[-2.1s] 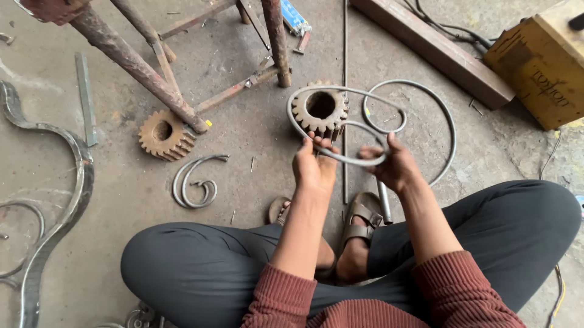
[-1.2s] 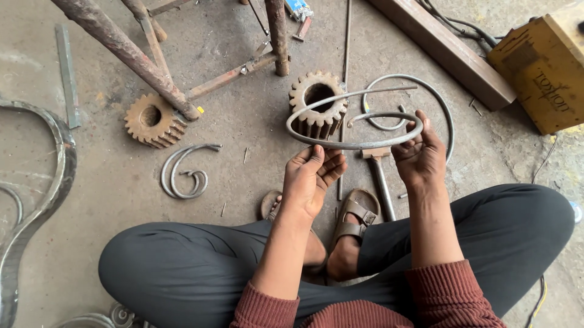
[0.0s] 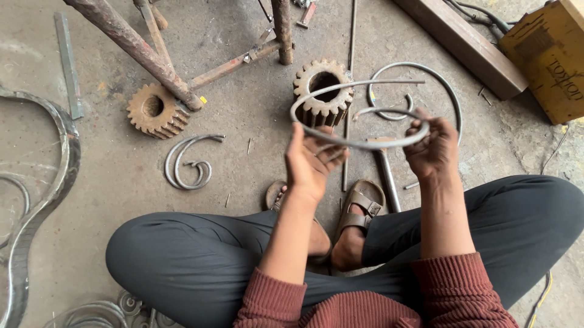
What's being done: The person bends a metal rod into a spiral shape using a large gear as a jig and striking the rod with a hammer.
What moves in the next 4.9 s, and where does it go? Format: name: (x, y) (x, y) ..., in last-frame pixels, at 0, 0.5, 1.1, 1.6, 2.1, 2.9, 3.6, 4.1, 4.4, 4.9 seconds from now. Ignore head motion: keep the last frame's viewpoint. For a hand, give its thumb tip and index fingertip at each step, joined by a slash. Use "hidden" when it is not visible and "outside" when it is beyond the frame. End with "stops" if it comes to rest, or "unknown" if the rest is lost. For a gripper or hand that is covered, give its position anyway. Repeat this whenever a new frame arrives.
curved steel scroll rod: (359, 120) (317, 136) (319, 139) (320, 133) (314, 144) (298, 143) (350, 120) (361, 98) stops
metal-handled hammer: (387, 171) (382, 151) (386, 146) (337, 101) (355, 74) (350, 109) (379, 167) stops
left hand: (299, 128)/(327, 137) (261, 145)/(270, 163) (262, 139)/(269, 160) (262, 136)/(274, 156) (255, 149)/(266, 166) (239, 157)/(252, 171) (331, 127)/(327, 123) (323, 116)/(328, 109) (323, 110)/(327, 102) (321, 110)/(325, 101)
right hand: (428, 117)/(417, 113) (365, 142)/(379, 138) (377, 155)/(381, 168) (338, 116)/(351, 122) (348, 94)/(359, 94) (349, 128)/(360, 133) (398, 135)/(389, 151) (444, 80)/(420, 94) (445, 76)/(425, 89) (447, 74)/(426, 90)

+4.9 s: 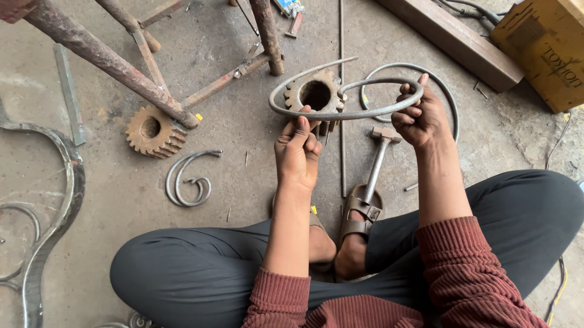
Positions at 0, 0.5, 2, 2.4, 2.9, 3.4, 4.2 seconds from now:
curved steel scroll rod: (344, 98) (344, 99) (323, 105) (320, 102) (313, 100) (311, 93) (317, 124)
left hand: (304, 118)/(307, 109) (301, 119)/(307, 110) (277, 124)/(281, 127) (271, 125)/(276, 129) (268, 124)/(277, 125) (265, 119)/(275, 119) (293, 144)/(294, 150)
right hand: (429, 72)/(409, 90) (428, 72)/(410, 90) (392, 87)/(386, 99) (389, 83)/(384, 93) (385, 82)/(377, 94) (380, 73)/(378, 83) (375, 100)/(369, 103)

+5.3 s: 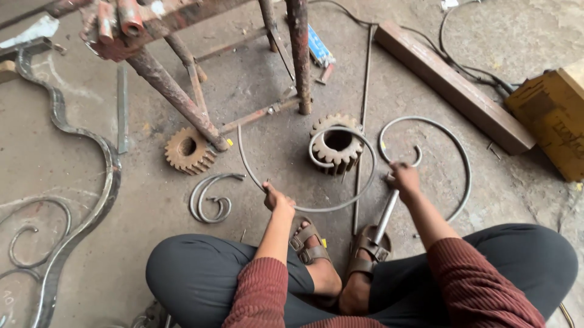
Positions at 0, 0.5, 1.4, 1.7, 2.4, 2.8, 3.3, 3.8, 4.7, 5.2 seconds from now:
curved steel scroll rod: (315, 171) (317, 165) (312, 166) (307, 158) (303, 164) (297, 157) (298, 162) (295, 142) (313, 136) (316, 138)
metal-handled hammer: (389, 206) (402, 188) (363, 70) (392, 94) (399, 108) (493, 47) (380, 115) (389, 131) (380, 198) (380, 197)
left hand: (264, 182)/(277, 190) (263, 178)/(279, 189) (260, 177)/(275, 186) (258, 174)/(273, 182) (259, 185)/(276, 190) (255, 184)/(272, 185) (257, 187)/(271, 187) (258, 170)/(276, 171) (333, 149)/(336, 147) (330, 148)/(333, 146)
right hand: (390, 162)/(392, 162) (391, 196)/(392, 206) (375, 117)/(377, 133) (372, 119)/(376, 130) (386, 116)/(388, 122) (468, 105)/(486, 74) (379, 144)/(382, 157) (372, 145)/(380, 157) (371, 202)/(374, 206) (369, 202)/(371, 207)

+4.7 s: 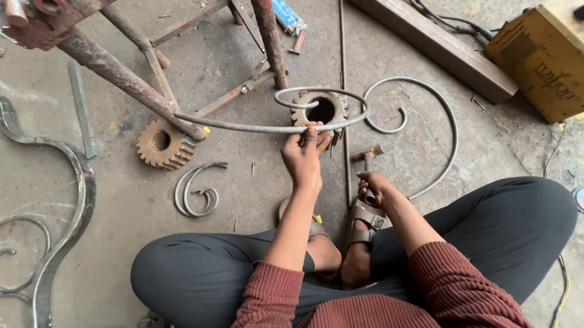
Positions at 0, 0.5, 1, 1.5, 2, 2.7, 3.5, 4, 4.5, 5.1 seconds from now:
curved steel scroll rod: (287, 115) (291, 117) (290, 115) (291, 118) (287, 126) (320, 139) (316, 145) (314, 134) (310, 132) (322, 132)
metal-handled hammer: (369, 169) (369, 168) (369, 167) (369, 169) (391, 196) (391, 196) (389, 169) (482, 32) (344, 70) (326, 85)
left hand: (311, 126)/(315, 124) (308, 126)/(311, 123) (308, 126)/(311, 124) (309, 129)/(313, 126) (310, 138)/(315, 144) (256, 151)/(256, 160) (254, 158)/(253, 169) (254, 155)/(257, 165) (254, 153)/(256, 163) (263, 151)/(266, 161)
right hand: (359, 173)/(363, 178) (358, 173)/(361, 179) (359, 174)/(360, 178) (359, 179)/(359, 184) (348, 120)/(356, 107) (327, 70)/(331, 65) (391, 177)/(397, 183) (506, 43)/(500, 28) (351, 94)/(356, 111) (345, 108)/(351, 124)

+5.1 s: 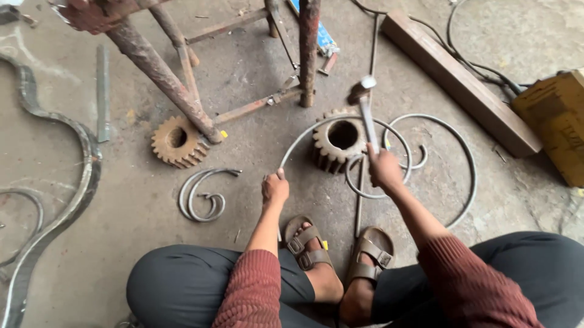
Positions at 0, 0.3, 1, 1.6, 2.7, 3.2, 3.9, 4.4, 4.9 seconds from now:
curved steel scroll rod: (342, 159) (344, 160) (361, 157) (359, 156) (362, 163) (365, 184) (375, 155) (371, 153) (370, 154)
metal-handled hammer: (368, 120) (484, 65) (473, 67) (362, 102) (368, 235) (374, 246) stops
left hand: (280, 168)/(280, 179) (283, 168)/(282, 180) (301, 156)/(298, 167) (302, 153)/(298, 162) (296, 172)/(296, 187) (304, 190)/(314, 198) (349, 189)/(353, 182) (344, 186)/(345, 175) (344, 187)/(346, 176)
right hand: (374, 142)/(377, 159) (480, 116)/(456, 119) (460, 137)/(439, 127) (382, 147)/(378, 165) (371, 260)/(380, 257) (366, 235)/(375, 211) (416, 140)/(421, 133) (429, 138)/(437, 128) (429, 142)/(434, 132)

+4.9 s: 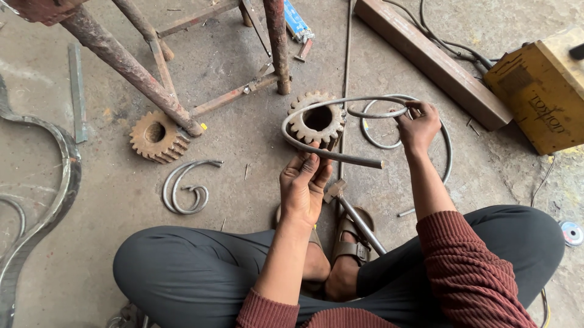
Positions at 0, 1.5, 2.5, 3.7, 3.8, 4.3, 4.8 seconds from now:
curved steel scroll rod: (343, 128) (316, 127) (303, 139) (317, 135) (326, 137) (402, 155) (327, 151)
metal-handled hammer: (357, 219) (357, 219) (358, 220) (363, 207) (374, 204) stops
left hand: (314, 156)/(316, 146) (214, 162)/(235, 146) (283, 175)/(265, 161) (301, 149)/(304, 147) (322, 150)/(322, 145) (348, 188)/(368, 174) (295, 183)/(294, 173)
right hand: (402, 114)/(406, 104) (380, 115)/(384, 108) (353, 208)/(357, 194) (375, 190)/(375, 186) (400, 160)/(400, 159) (445, 111)/(430, 118) (373, 165)/(363, 173)

